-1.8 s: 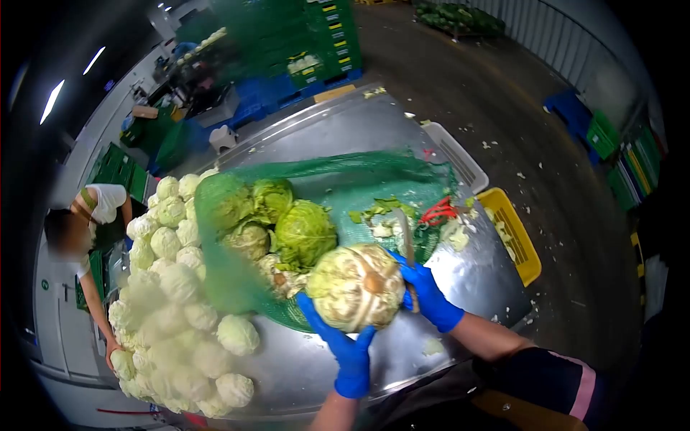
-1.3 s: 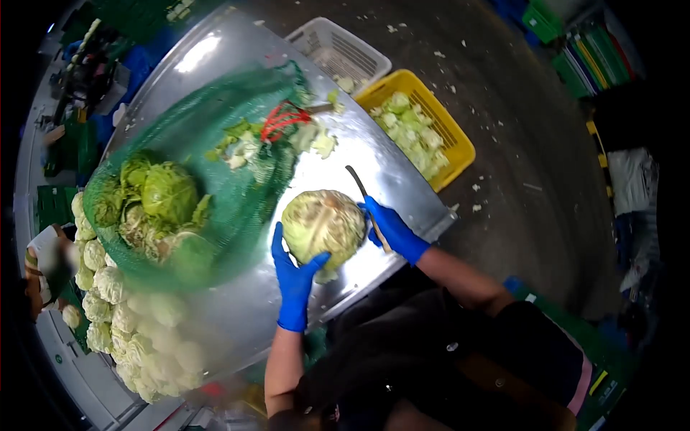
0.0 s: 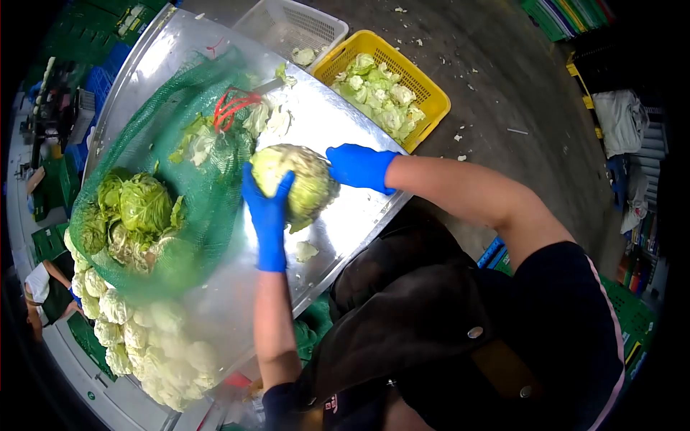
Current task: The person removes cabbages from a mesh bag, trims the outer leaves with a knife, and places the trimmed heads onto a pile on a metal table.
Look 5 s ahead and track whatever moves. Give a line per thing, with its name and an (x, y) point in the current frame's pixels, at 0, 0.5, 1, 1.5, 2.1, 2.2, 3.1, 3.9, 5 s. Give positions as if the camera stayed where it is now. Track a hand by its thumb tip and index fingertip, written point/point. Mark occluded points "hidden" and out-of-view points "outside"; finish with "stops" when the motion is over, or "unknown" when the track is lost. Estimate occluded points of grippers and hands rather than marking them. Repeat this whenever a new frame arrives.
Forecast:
large pale cabbage: (291, 183) (288, 194) (278, 238) (299, 208) (300, 209) (297, 209) (280, 202) (283, 199) (283, 185)
curved knife: (325, 162) (316, 166) (327, 144) (294, 168) (320, 175) (307, 185) (288, 194) (289, 172) (292, 176)
left hand: (288, 175)/(246, 164) (279, 201)/(244, 183) (277, 254)/(242, 245) (295, 220)/(260, 201) (299, 219)/(239, 206) (324, 221)/(251, 215) (301, 216)/(241, 201) (285, 223)/(228, 205) (320, 198)/(249, 192)
right hand: (330, 173)/(334, 168) (329, 176)/(308, 156) (326, 167)/(329, 161) (294, 180)/(290, 163) (314, 198)/(309, 162) (314, 206)/(310, 159) (302, 200)/(285, 158) (287, 191)/(267, 155) (307, 190)/(288, 146)

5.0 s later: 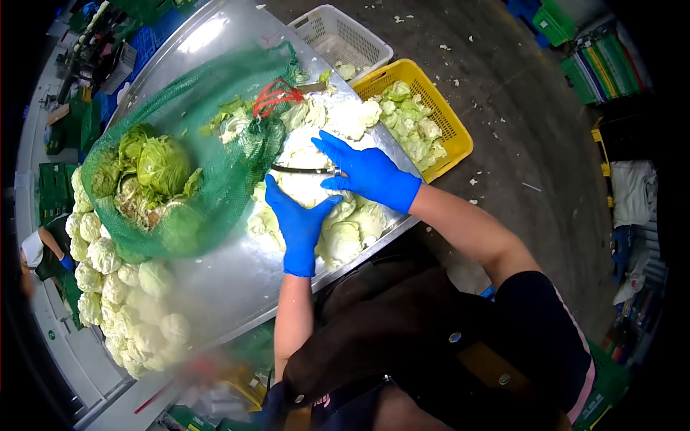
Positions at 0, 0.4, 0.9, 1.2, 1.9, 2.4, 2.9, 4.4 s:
large pale cabbage: (305, 178) (316, 179) (319, 190) (312, 190) (321, 181) (312, 200) (296, 223) (312, 202)
curved knife: (316, 171) (312, 154) (311, 171) (318, 157) (324, 127) (329, 149) hidden (322, 148)
pile of pale cabbage leaves: (340, 172) (340, 172) (340, 172) (340, 172) (322, 158) (326, 151) (332, 156) (345, 167)
left hand: (336, 199)/(271, 177) (330, 185)/(276, 162) (329, 218)/(280, 180) (345, 204)/(274, 195) (347, 201)/(278, 178) (340, 209)/(276, 167) (299, 225)/(275, 201) (338, 227)/(278, 204)
right hand: (327, 187)/(320, 143) (314, 152)/(328, 138) (316, 185)/(302, 161) (320, 171)/(322, 156) (325, 138)/(340, 132) (323, 167)/(327, 136) (338, 163)/(345, 156) (330, 160)/(337, 153)

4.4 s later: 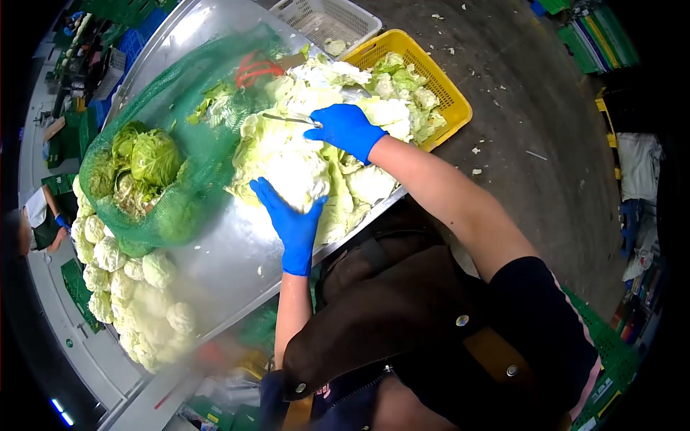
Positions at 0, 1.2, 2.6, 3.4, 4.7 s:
large pale cabbage: (294, 176) (311, 161) (312, 188) (297, 186) (255, 219)
curved knife: (302, 121) (322, 130) (316, 180) (341, 166) (260, 200)
left hand: (324, 199)/(260, 181) (330, 180)/(274, 147) (329, 209)/(285, 172) (308, 204)/(273, 176) (249, 234)/(235, 208)
right hand: (310, 131)/(318, 124) (328, 154)/(327, 114) (328, 180)/(319, 159) (350, 170)/(345, 162) (279, 226)/(258, 185)

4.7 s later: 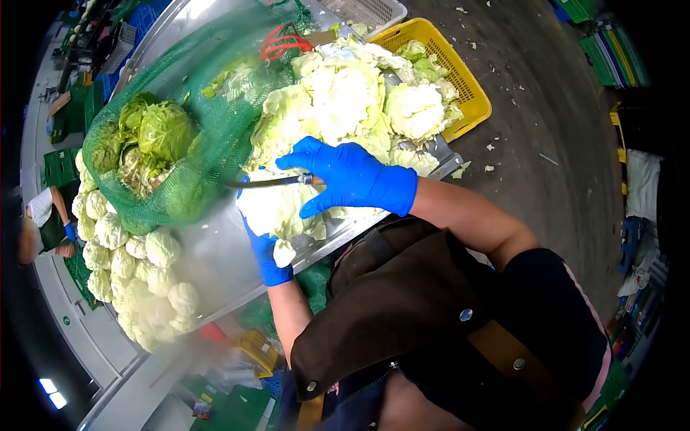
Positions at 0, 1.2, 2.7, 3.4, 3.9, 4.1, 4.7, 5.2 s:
large pale cabbage: (276, 201) (289, 197) (294, 190) (288, 180) (294, 159) (290, 159) (289, 197) (302, 202)
curved knife: (287, 181) (315, 125) (343, 115) (311, 144) (307, 159) (294, 158) (341, 86) (303, 179)
left hand: (269, 218)/(253, 188) (293, 182)/(278, 167) (273, 226)/(306, 208) (319, 194)/(258, 191) (323, 168)/(271, 155) (321, 166)/(270, 160) (295, 216)/(260, 200) (302, 206)/(273, 188)
right hand: (306, 211)/(285, 165) (323, 158)/(332, 152) (331, 159)/(320, 148) (307, 172)/(316, 154) (325, 168)/(313, 134) (309, 159)/(305, 136) (348, 100)/(356, 89) (326, 185)/(318, 172)

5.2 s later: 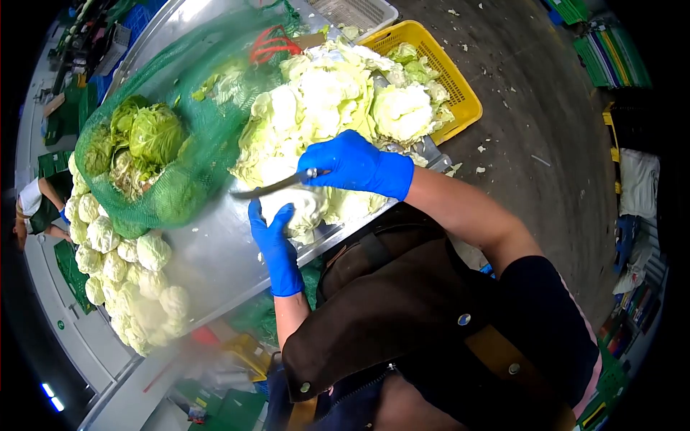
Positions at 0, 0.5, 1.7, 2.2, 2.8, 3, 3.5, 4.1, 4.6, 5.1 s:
large pale cabbage: (289, 205) (281, 204) (269, 211) (279, 215) (279, 220) (272, 212) (273, 211) (136, 293) (104, 302) (101, 294)
curved knife: (289, 182) (316, 111) (286, 191) (292, 205) (312, 180) (289, 157) (283, 153) (258, 182) (241, 196) (228, 210)
left hand: (289, 208)/(261, 191) (276, 206)/(268, 185) (241, 229)/(248, 203) (277, 217)/(268, 202) (300, 214)/(275, 194) (306, 204)/(277, 180) (311, 204)/(292, 187) (144, 288)/(134, 289) (106, 322)/(102, 306) (98, 305)/(102, 294)
right hand: (311, 187)/(304, 174) (320, 148)/(323, 143) (303, 198)/(286, 149) (313, 205)/(283, 164) (307, 203)/(281, 167) (281, 190)/(284, 165) (289, 189)/(284, 172) (263, 200)/(262, 186) (245, 209)/(243, 200) (234, 225)/(235, 215)

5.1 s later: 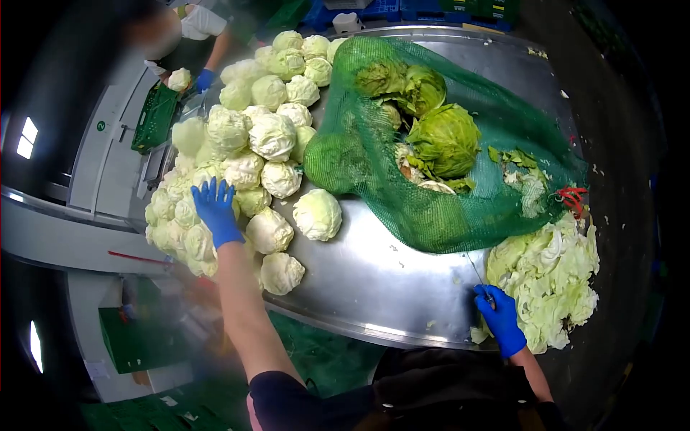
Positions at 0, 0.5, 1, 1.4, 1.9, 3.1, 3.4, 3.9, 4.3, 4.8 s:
curved knife: (482, 283) (521, 306) (548, 287) (597, 272) (554, 288) (489, 226) (501, 221) (519, 208) (566, 289) (571, 309)
cabbage with brown patches: (437, 221) (437, 221) (437, 221) (437, 221) hidden (458, 217) (466, 216) (474, 208) (533, 282) (539, 298)
pile of pale cabbage leaves: (541, 280) (541, 278) (546, 265) (580, 251) (583, 268) stops
left hand: (193, 189)/(205, 181) (402, 292)/(398, 262) (530, 343)/(540, 314) (571, 339)/(584, 310) (521, 220)/(518, 188) (473, 241)/(443, 195) (457, 213)/(424, 189) (472, 208)/(447, 194) (546, 317)/(517, 257) (553, 318)/(538, 275)
right hand: (480, 300)/(482, 292) (516, 311)/(513, 308) (544, 291)/(544, 286) (597, 275)/(595, 273) (552, 291)/(549, 286) (474, 238)/(487, 212) (490, 240)/(495, 221) (505, 219)/(501, 213) (557, 301)/(552, 285) (567, 326)/(572, 316)

